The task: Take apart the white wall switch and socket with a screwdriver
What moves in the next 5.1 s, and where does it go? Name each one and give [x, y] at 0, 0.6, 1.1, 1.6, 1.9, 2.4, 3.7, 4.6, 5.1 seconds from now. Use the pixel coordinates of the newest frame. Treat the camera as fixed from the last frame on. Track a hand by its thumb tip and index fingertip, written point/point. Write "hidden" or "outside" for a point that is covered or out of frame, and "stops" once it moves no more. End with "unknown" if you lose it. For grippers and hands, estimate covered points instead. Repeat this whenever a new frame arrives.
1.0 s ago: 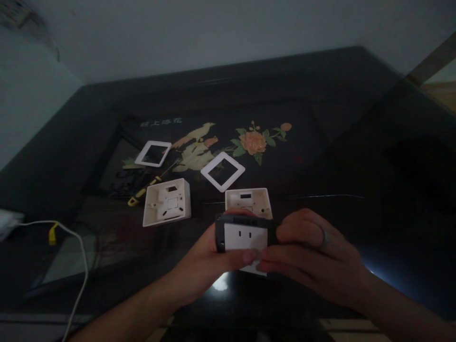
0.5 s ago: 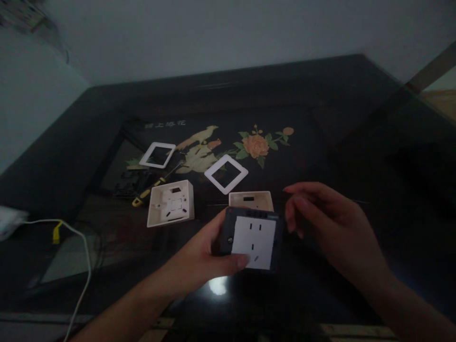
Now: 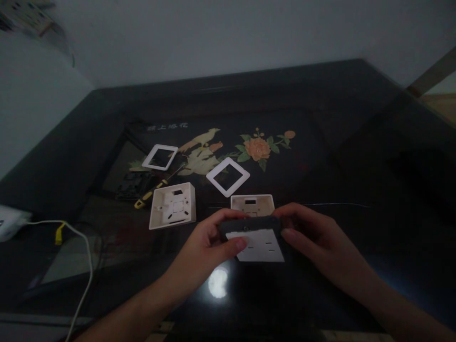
dark socket module with white face: [253, 239] [258, 259] [257, 261] [217, 252] [226, 265] [225, 257] [116, 163] [125, 167] [124, 165]
white plastic mounting box: [252, 206] [252, 206] [252, 206] [252, 206] [252, 206] [252, 206] [228, 200] [231, 247] [243, 140]
left hand: [252, 239]/[248, 218] [260, 256]/[264, 241] [257, 245]/[253, 235] [213, 231]/[220, 225] [220, 253]/[227, 242] [224, 242]/[227, 231] [116, 162]/[104, 151] [122, 163]/[113, 154] [117, 161]/[113, 158]
right hand: [273, 229]/[267, 225] [271, 256]/[260, 249] [303, 214]/[296, 225] [175, 170]/[178, 164] [160, 174]/[163, 167] [168, 174]/[169, 167] [236, 196]/[227, 180] [239, 214]/[229, 214] [249, 132]/[252, 129]

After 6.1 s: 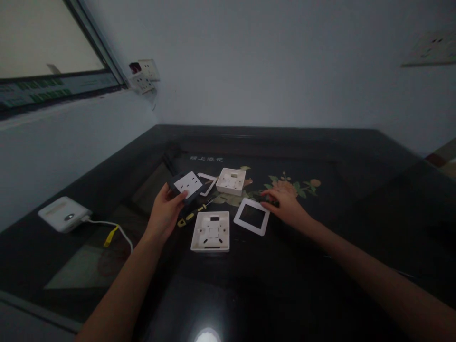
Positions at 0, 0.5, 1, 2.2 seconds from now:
dark socket module with white face: [187, 187] [195, 181] [206, 185] [206, 186]
white square cover frame: [252, 217] [243, 214] stops
left hand: [189, 191]/[183, 182] [200, 182]/[202, 173] [212, 187]/[213, 179] [210, 182]/[210, 175]
right hand: [261, 201]/[260, 194] [250, 207]/[250, 198] [268, 217]/[263, 213] [239, 246]/[232, 226]

